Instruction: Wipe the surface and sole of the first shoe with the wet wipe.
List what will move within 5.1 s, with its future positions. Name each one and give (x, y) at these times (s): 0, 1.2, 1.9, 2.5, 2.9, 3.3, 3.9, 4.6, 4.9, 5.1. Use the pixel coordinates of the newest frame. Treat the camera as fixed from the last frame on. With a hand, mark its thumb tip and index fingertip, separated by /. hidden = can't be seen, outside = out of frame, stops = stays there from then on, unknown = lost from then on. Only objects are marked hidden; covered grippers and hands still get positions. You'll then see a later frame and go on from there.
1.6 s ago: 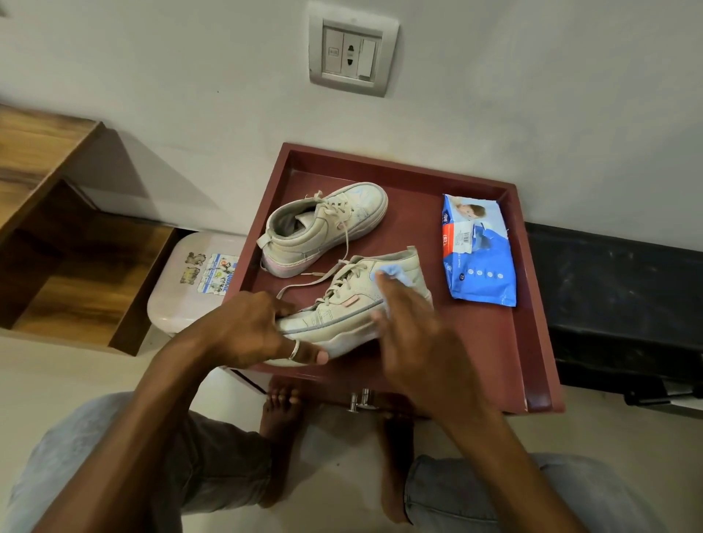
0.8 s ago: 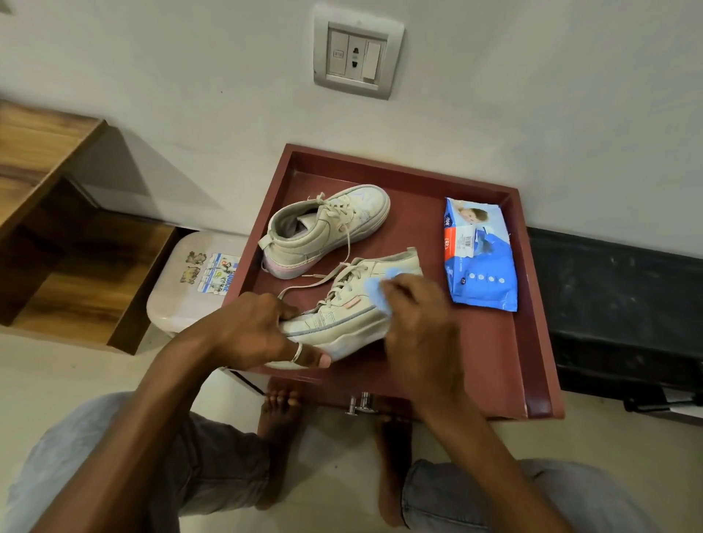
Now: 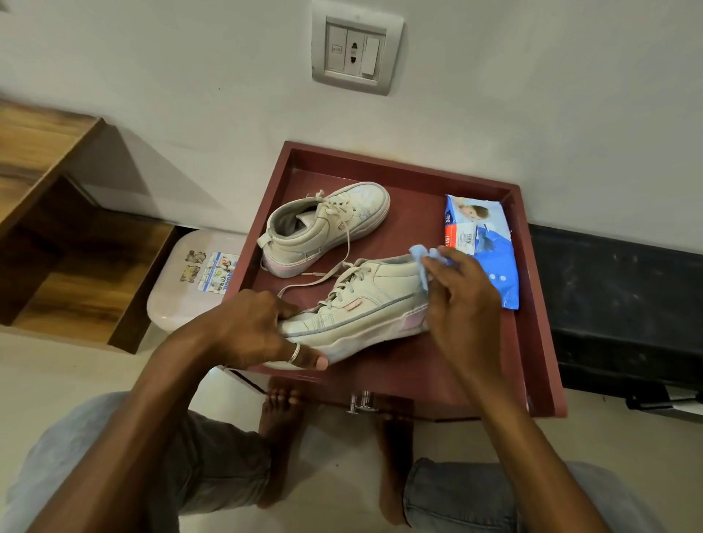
white lace-up sneaker: (356, 308) (358, 311) (353, 301) (356, 299) (354, 299) (357, 294) (355, 285) stops
light blue wet wipe: (426, 262) (429, 269) (408, 271) (421, 275) (389, 277) (426, 269) (376, 289) (312, 313) (304, 320) (366, 299)
left hand: (324, 353)/(319, 324) (324, 355)/(323, 332) (296, 359)/(316, 317) (301, 353)/(320, 314) (302, 354)/(321, 315) (307, 343)/(319, 304) (305, 325)/(320, 290) (302, 329)/(317, 300) (302, 329)/(315, 302) (310, 334)/(318, 300)
right hand: (435, 275)/(428, 254) (441, 297)/(434, 266) (424, 288)/(417, 267) (433, 293)/(426, 273) (417, 299)/(395, 274) (446, 275)/(431, 268) (397, 303)/(383, 285) (335, 322)/(323, 307) (319, 323)/(313, 310) (382, 305)/(370, 293)

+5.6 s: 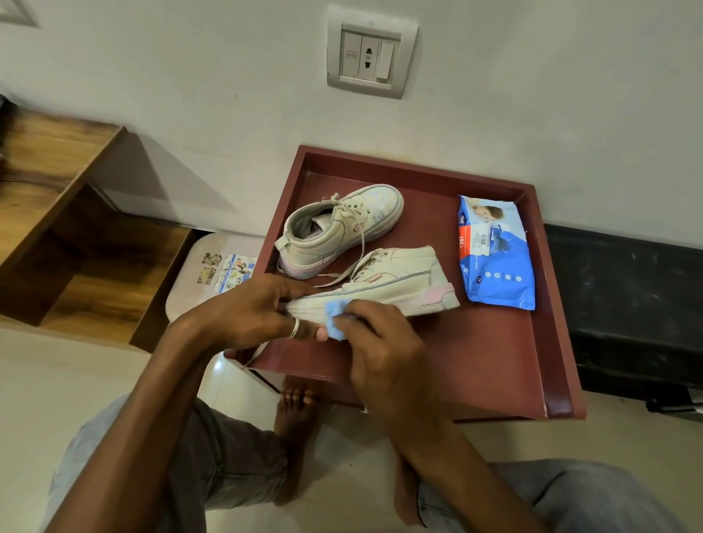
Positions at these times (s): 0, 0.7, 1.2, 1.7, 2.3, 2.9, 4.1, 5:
white lace-up sneaker: (376, 286) (378, 286) (377, 286) (372, 289) (378, 289) (379, 295) (384, 300) (394, 298)
light blue wet wipe: (335, 318) (337, 320) (353, 312) (409, 297) (371, 310) (393, 305) (447, 300) (451, 307)
left hand: (324, 332)/(336, 309) (328, 333)/(327, 319) (329, 332)/(330, 315) (332, 323)/(333, 309) (343, 335)/(335, 308) (339, 342)/(337, 310) (359, 352)/(355, 290) (373, 345)/(384, 300)
right hand: (350, 320)/(346, 311) (345, 324)/(343, 314) (365, 314)/(357, 308) (424, 304)/(418, 290) (381, 316)/(376, 309) (402, 317)/(393, 308) (445, 315)/(442, 301) (450, 319)/(446, 316)

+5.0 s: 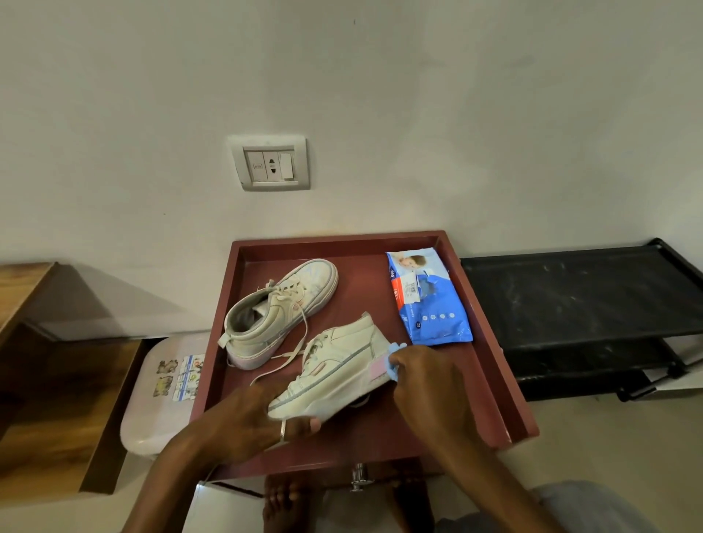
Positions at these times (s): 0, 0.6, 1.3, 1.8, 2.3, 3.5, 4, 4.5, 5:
white lace-up sneaker: (333, 368) (333, 369) (335, 371) (335, 370) (335, 374) (343, 386) (336, 379) (337, 380) (329, 382)
light blue wet wipe: (393, 359) (394, 347) (398, 347) (392, 351) (401, 348) (403, 343) (385, 329) (369, 342) (353, 348)
left hand: (320, 422)/(327, 372) (320, 422)/(328, 374) (321, 424)/(333, 376) (323, 422)/(338, 379) (324, 421)/(333, 371) (316, 448)/(308, 375) (319, 434)/(308, 398) (319, 441)/(310, 388) (297, 448)/(286, 379)
right hand: (396, 371)/(390, 370) (405, 355)/(391, 344) (401, 342)/(395, 334) (396, 365)/(389, 358) (405, 347)/(400, 339) (403, 347)/(406, 336) (396, 361)/(389, 335) (392, 370)/(380, 342) (371, 367)/(356, 354)

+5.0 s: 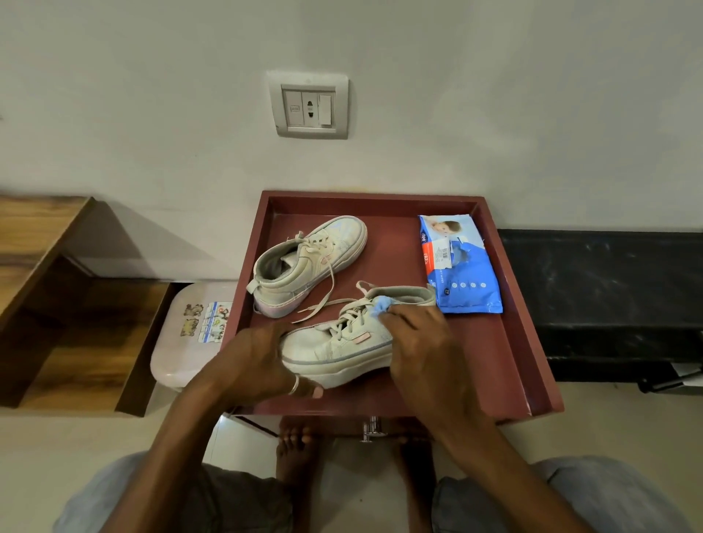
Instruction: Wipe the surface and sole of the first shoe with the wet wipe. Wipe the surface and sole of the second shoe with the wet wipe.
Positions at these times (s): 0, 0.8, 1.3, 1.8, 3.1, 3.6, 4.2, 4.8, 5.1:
white lace-up sneaker: (354, 336) (361, 329) (361, 327) (405, 331) (369, 334) (372, 299) (395, 279) (397, 264) (397, 264)
white lace-up sneaker: (308, 264) (308, 264) (308, 264) (308, 264) (308, 264) (308, 264) (307, 264) (298, 262) (304, 280)
light blue wet wipe: (381, 306) (353, 318) (381, 320) (307, 312) (445, 316) (455, 321) (414, 320) (373, 319) (335, 366)
left hand: (321, 394)/(310, 330) (329, 377)/(318, 314) (335, 368)/(327, 306) (336, 357)/(309, 269) (325, 371)/(317, 294) (319, 339)/(301, 248) (291, 307)/(266, 277) (268, 306)/(265, 288) (246, 335)/(253, 310)
right hand: (399, 326)/(384, 312) (380, 338)/(361, 329) (404, 322)/(385, 316) (324, 321)/(315, 313) (443, 311)/(440, 310) (414, 331)/(438, 321) (390, 302)/(406, 300) (355, 282)/(367, 296) (295, 355)/(312, 367)

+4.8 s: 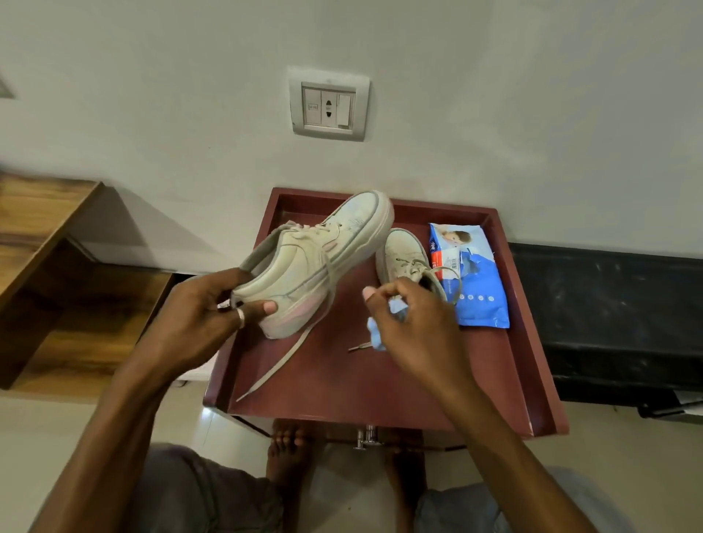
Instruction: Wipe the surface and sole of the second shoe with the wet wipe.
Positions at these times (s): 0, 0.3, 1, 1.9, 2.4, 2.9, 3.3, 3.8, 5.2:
white lace-up sneaker: (410, 271) (410, 271) (410, 271) (365, 266) (347, 253) stops
white lace-up sneaker: (311, 264) (318, 281) (334, 402) (315, 395) (345, 352) (350, 344) (368, 321) (354, 332) (363, 323)
light blue wet wipe: (381, 326) (340, 372) (384, 308) (376, 330) (425, 310) (348, 317) (312, 327) (357, 299) (296, 328)
left hand: (275, 305)/(272, 287) (251, 334)/(260, 309) (230, 409)/(238, 390) (247, 398)/(259, 385) (302, 337)/(305, 321) (313, 291)/(330, 306) (310, 287)/(325, 310) (306, 291)/(317, 313) (294, 299)/(312, 307)
right hand: (366, 288)/(376, 303) (299, 358)/(316, 372) (350, 275)/(355, 251) (358, 311)/(345, 273) (440, 265)/(420, 297) (372, 312)/(359, 290) (330, 335)/(321, 317) (382, 324)/(362, 295) (303, 348)/(297, 326)

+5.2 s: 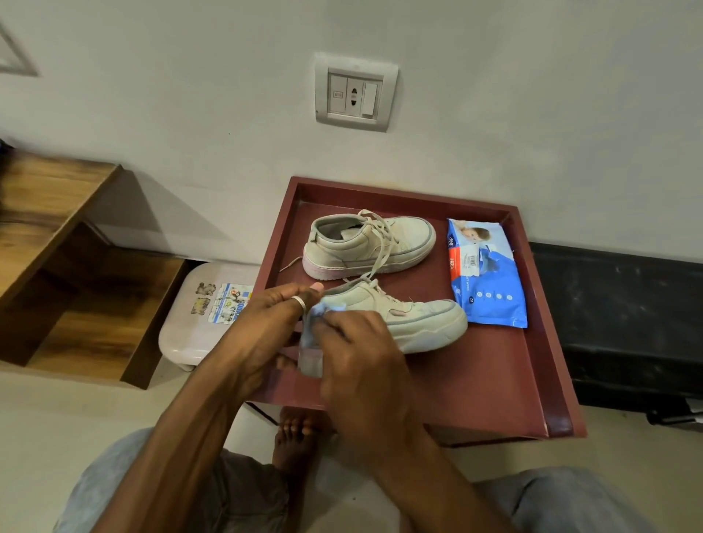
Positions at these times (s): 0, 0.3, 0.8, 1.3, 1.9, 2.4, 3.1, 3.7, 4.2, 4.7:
white lace-up sneaker: (386, 316) (358, 324) (386, 315) (377, 325) (368, 329) (374, 334) (380, 316) (363, 324) (370, 337) (371, 340)
light blue wet wipe: (319, 319) (363, 293) (332, 310) (304, 326) (387, 316) (422, 319) (321, 329) (374, 304) (419, 314) (415, 327)
left hand: (316, 290)/(334, 298) (325, 285)/(339, 300) (325, 284)/(338, 300) (325, 286)/(337, 308) (335, 303)/(322, 312) (339, 316)/(326, 318) (338, 297)/(327, 311) (331, 305)/(315, 313) (347, 332)/(343, 333) (347, 341)/(334, 340)
right hand: (325, 339)/(319, 316) (377, 316)/(369, 298) (347, 337)/(335, 316) (294, 355)/(288, 347) (407, 325)/(389, 309) (432, 319)/(423, 312) (329, 360)/(315, 331) (391, 329)/(373, 312) (431, 323)/(417, 309) (433, 333)/(416, 335)

